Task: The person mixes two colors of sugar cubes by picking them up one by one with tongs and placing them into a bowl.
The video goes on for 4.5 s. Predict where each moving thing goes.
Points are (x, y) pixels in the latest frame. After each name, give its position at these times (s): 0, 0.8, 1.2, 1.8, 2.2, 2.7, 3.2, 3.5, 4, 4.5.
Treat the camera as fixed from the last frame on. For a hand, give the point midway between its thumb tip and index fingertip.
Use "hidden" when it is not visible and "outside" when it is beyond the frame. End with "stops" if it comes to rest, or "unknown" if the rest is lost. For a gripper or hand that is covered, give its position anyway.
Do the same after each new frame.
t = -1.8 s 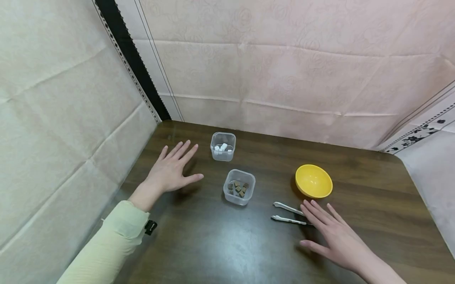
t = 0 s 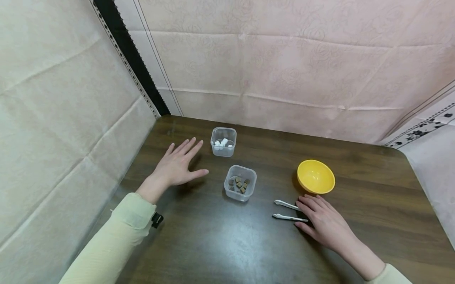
white-tipped tongs: (294, 212) (294, 212) (294, 212) (294, 212) (291, 214) (291, 214) (290, 212) (290, 209) (291, 206) (291, 199)

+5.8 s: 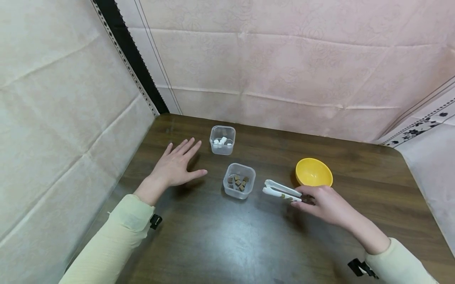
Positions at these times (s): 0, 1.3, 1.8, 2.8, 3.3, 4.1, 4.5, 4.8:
white-tipped tongs: (287, 192) (279, 160) (267, 146) (250, 138) (245, 135) (242, 135) (239, 134) (233, 134)
right hand: (291, 204) (282, 171) (272, 157) (258, 144) (253, 140) (249, 140) (247, 139) (241, 136)

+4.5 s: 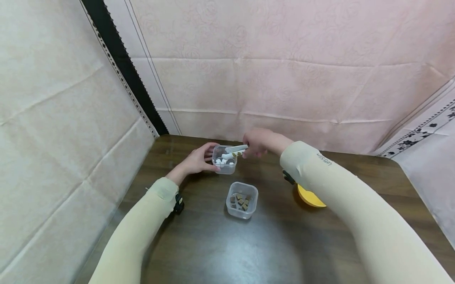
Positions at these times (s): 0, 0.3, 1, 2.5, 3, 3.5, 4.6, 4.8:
white-tipped tongs: (237, 151) (232, 151) (228, 152) (227, 155) (225, 156) (224, 157) (231, 152) (235, 152)
right hand: (246, 155) (240, 152) (234, 152) (233, 151) (229, 152) (227, 152) (240, 153) (243, 154)

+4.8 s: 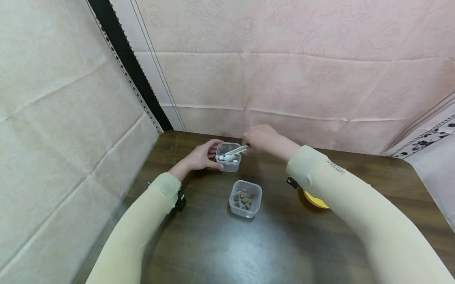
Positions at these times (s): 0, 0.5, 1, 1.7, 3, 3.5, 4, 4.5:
white-tipped tongs: (240, 150) (250, 151) (269, 152) (304, 159) (330, 181) (327, 182) (332, 179) (314, 158)
white sugar cube: (227, 158) (235, 157) (251, 158) (285, 162) (311, 184) (309, 185) (321, 197) (321, 197)
right hand: (249, 152) (259, 152) (279, 156) (314, 164) (340, 186) (335, 188) (344, 183) (324, 165)

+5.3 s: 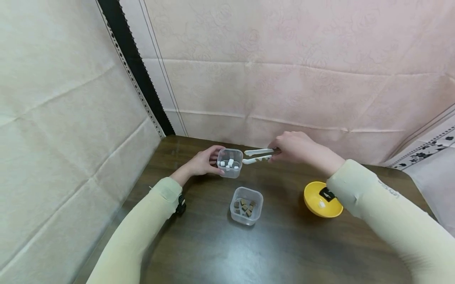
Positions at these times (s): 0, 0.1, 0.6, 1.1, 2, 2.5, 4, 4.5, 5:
white-tipped tongs: (264, 155) (259, 153) (242, 153) (235, 154) (230, 156) (229, 156) (230, 156) (238, 154) (249, 155)
white sugar cube: hidden hidden hidden hidden hidden hidden (223, 163) (226, 161) (232, 161)
right hand: (270, 159) (266, 157) (249, 156) (242, 155) (236, 154) (235, 151) (237, 153) (247, 156) (260, 157)

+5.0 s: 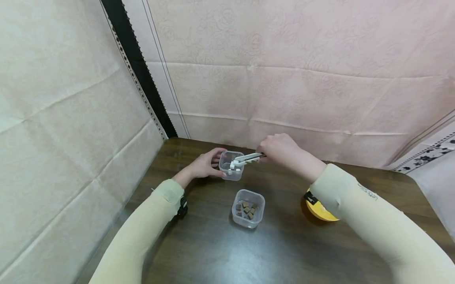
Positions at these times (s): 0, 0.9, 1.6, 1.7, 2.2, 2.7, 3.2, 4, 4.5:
white-tipped tongs: (251, 158) (294, 166) (332, 178) (334, 182) (335, 192) (331, 196) (332, 195) (310, 167) (275, 157)
white sugar cube: (235, 163) (275, 168) (311, 180) (314, 183) (316, 194) (314, 198) (321, 204) stops
right hand: (262, 160) (305, 170) (344, 186) (347, 189) (346, 198) (340, 200) (339, 199) (319, 174) (283, 161)

